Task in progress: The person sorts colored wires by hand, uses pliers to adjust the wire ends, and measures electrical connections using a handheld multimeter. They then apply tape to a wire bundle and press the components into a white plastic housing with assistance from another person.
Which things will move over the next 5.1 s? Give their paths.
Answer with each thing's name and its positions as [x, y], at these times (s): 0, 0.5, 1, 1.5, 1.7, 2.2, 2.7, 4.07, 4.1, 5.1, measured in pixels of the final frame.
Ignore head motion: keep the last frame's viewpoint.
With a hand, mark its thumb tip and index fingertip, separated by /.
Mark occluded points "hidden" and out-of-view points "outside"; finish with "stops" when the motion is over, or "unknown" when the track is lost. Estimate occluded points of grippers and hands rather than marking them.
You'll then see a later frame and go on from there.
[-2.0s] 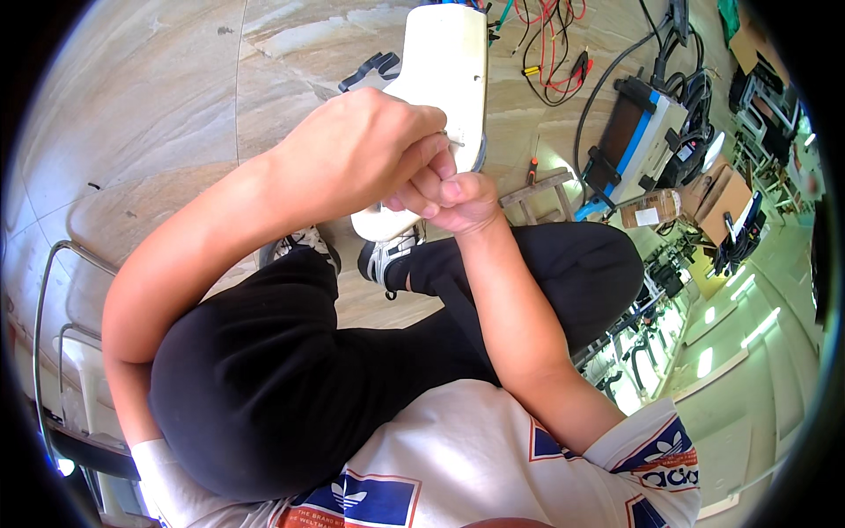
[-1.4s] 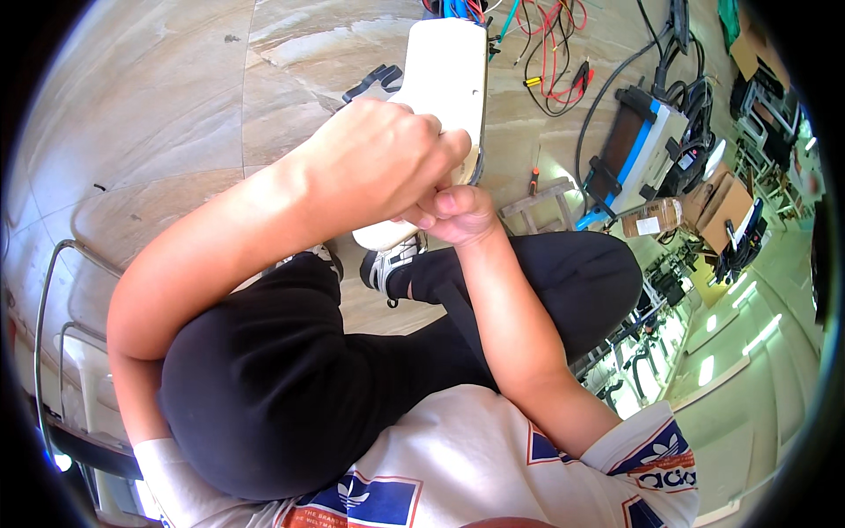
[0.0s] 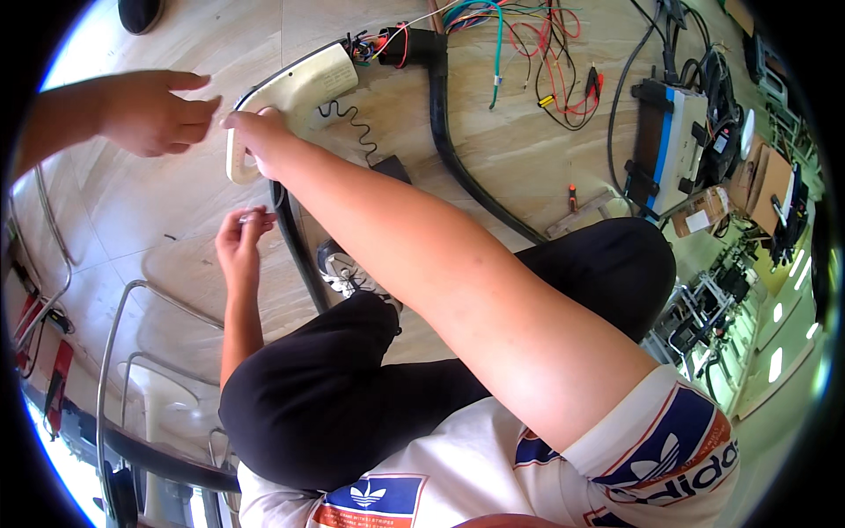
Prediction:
white plastic charging gun with cable: [288, 95] [286, 101] [287, 105] [287, 130] [332, 137] [365, 137] [385, 144] [417, 145] [417, 145] [430, 144]
small metal hex key with ring: [247, 218] [239, 205] hidden hidden hidden hidden hidden [377, 145] [372, 145] [393, 150]
left hand: [255, 213]/[258, 209] [250, 201]/[252, 196] [237, 199]/[231, 187] [237, 208]/[242, 193] [262, 237]/[283, 224] [338, 311]/[351, 282] [308, 208]/[312, 173] [383, 159]/[383, 151] [382, 156]/[384, 149] [373, 181]/[367, 181]
right hand: [226, 124]/[230, 124] [306, 157]/[301, 158] [249, 115]/[244, 133] [292, 107]/[268, 132] [302, 143]/[310, 150] [358, 157]/[362, 157] [391, 181]/[394, 174] [406, 195]/[408, 186] [405, 195]/[408, 186] [397, 203]/[402, 201]

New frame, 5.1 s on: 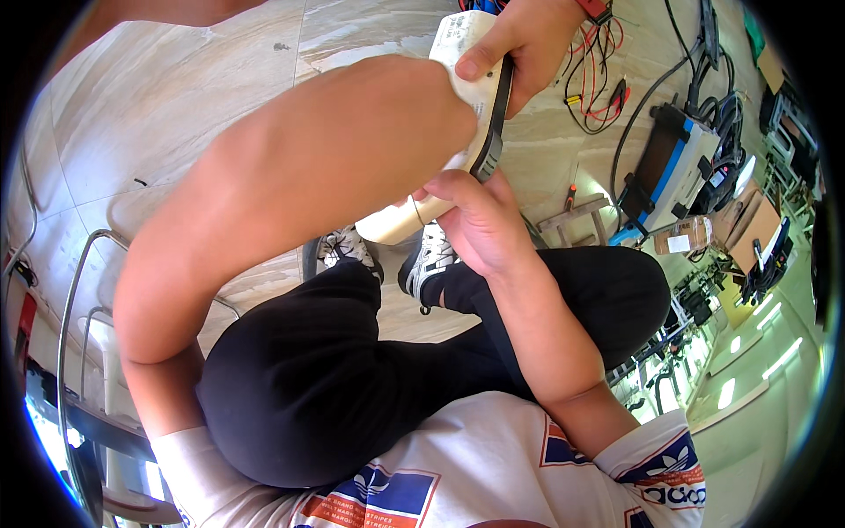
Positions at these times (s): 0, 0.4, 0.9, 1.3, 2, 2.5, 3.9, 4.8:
white plastic charging gun with cable: [478, 121] [458, 116] [460, 112] [474, 125] [469, 121] [468, 120] [456, 115] [431, 93]
small metal hex key with ring: [440, 118] [449, 124] hidden hidden [489, 163] [485, 160] hidden [376, 244]
left hand: [411, 149]/[403, 149] [441, 133]/[423, 144] [455, 141]/[429, 143] [481, 173]/[462, 168] [479, 180]/[459, 164] [476, 177]/[455, 164] [464, 147]/[439, 150] [366, 247]/[369, 256]
right hand: [431, 180]/[437, 179] [426, 180]/[422, 163] [435, 181]/[429, 134] [469, 203]/[461, 180] [466, 201]/[460, 174] [458, 201]/[456, 172] [521, 143]/[433, 124] [482, 120]/[410, 148]

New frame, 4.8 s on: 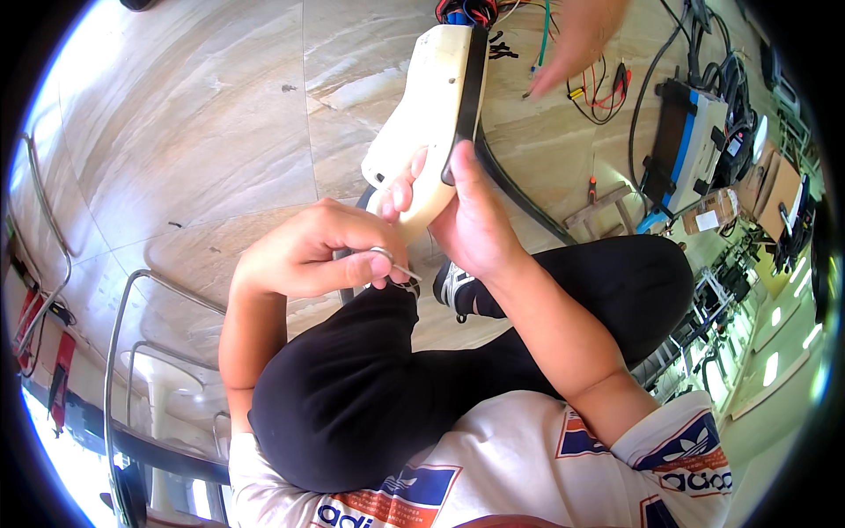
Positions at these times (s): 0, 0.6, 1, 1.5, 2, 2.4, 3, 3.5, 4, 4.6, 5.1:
white plastic charging gun with cable: [429, 119] [310, 83] [304, 73] [310, 82] stops
small metal hex key with ring: [396, 265] [289, 237] hidden hidden hidden [268, 207] stops
small folding stool: [605, 216] [605, 216] [605, 216] [605, 216] [605, 216] [605, 216] [605, 216] [605, 216] [632, 266] [617, 267] [592, 243]
left hand: [388, 269]/[393, 276] [289, 251]/[300, 241] [288, 204]/[286, 206] [272, 227]/[256, 221] [276, 223]/[256, 208] [284, 254]/[278, 247] [318, 410]/[324, 408] [459, 431]/[463, 413] [646, 299]/[631, 279] [625, 296]/[611, 290] [607, 254]/[583, 255]
right hand: [477, 140]/[417, 175] [254, 84]/[248, 113] [287, 102]/[290, 115] [478, 115]/[493, 129] [470, 117]/[484, 133] [572, 176]/[563, 186] [723, 322]/[716, 320] [725, 210]/[714, 208] [679, 235]/[669, 230] [734, 212]/[716, 209] [764, 239]/[756, 217]

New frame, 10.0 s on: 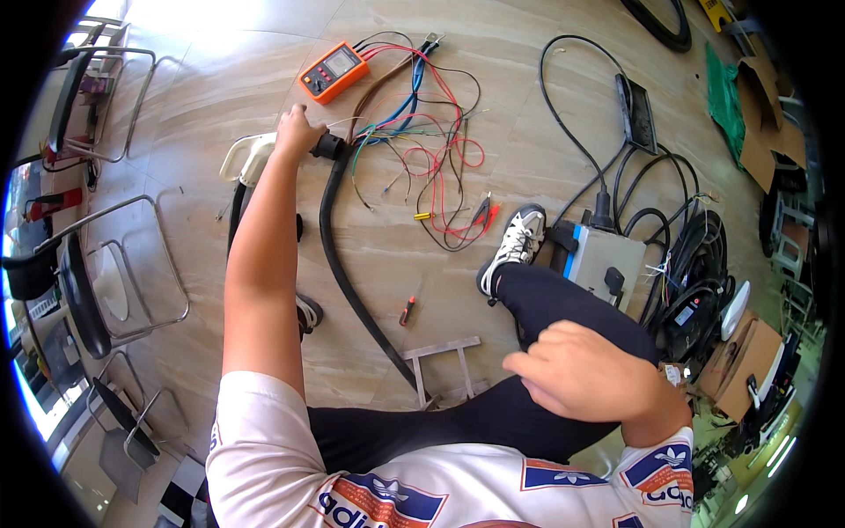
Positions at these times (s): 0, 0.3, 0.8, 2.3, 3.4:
orange multimeter with test leads: [333, 73] [333, 71] [337, 78] [365, 296] [382, 282]
left hand: [324, 129]/[301, 108] [334, 110]/[304, 78] [329, 111]/[304, 75] [380, 313]/[338, 296] [392, 258]/[357, 245]
right hand: [535, 386]/[535, 374] [551, 366]/[542, 348] [545, 326]/[539, 301] [514, 346]/[507, 318] [538, 360]/[529, 327]

